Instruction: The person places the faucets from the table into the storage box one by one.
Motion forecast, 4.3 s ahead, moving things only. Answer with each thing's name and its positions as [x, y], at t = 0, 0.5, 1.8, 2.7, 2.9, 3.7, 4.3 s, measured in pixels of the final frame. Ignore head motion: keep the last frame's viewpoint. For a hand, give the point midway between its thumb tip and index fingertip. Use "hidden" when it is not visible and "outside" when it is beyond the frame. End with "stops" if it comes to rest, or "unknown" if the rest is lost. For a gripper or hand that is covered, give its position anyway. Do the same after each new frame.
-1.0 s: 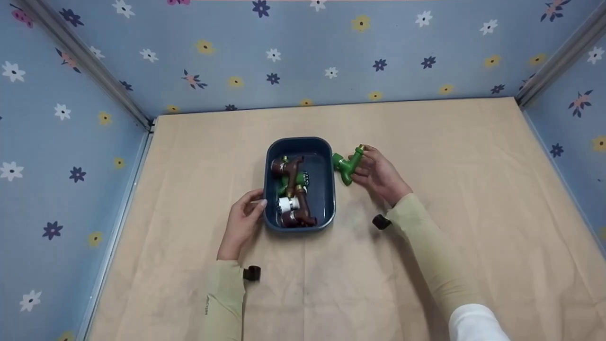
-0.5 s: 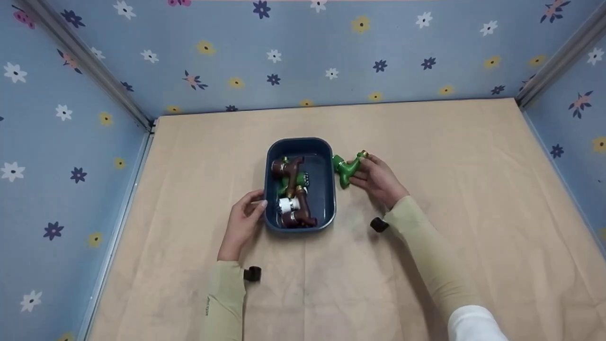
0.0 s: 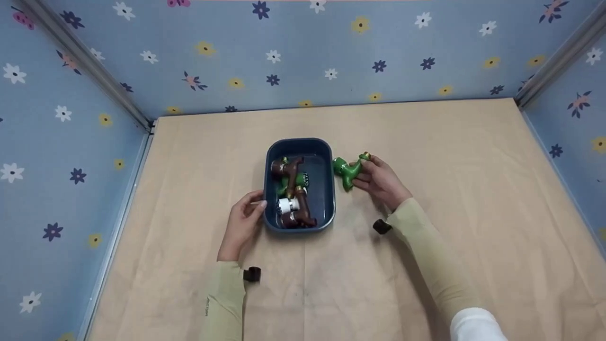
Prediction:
green plastic faucet: [349, 172] [355, 179] [360, 188] [325, 201] [320, 201] [299, 204] [292, 208]
right hand: [354, 155] [360, 159] [361, 167] [327, 178] [321, 177] [299, 180] [291, 184]

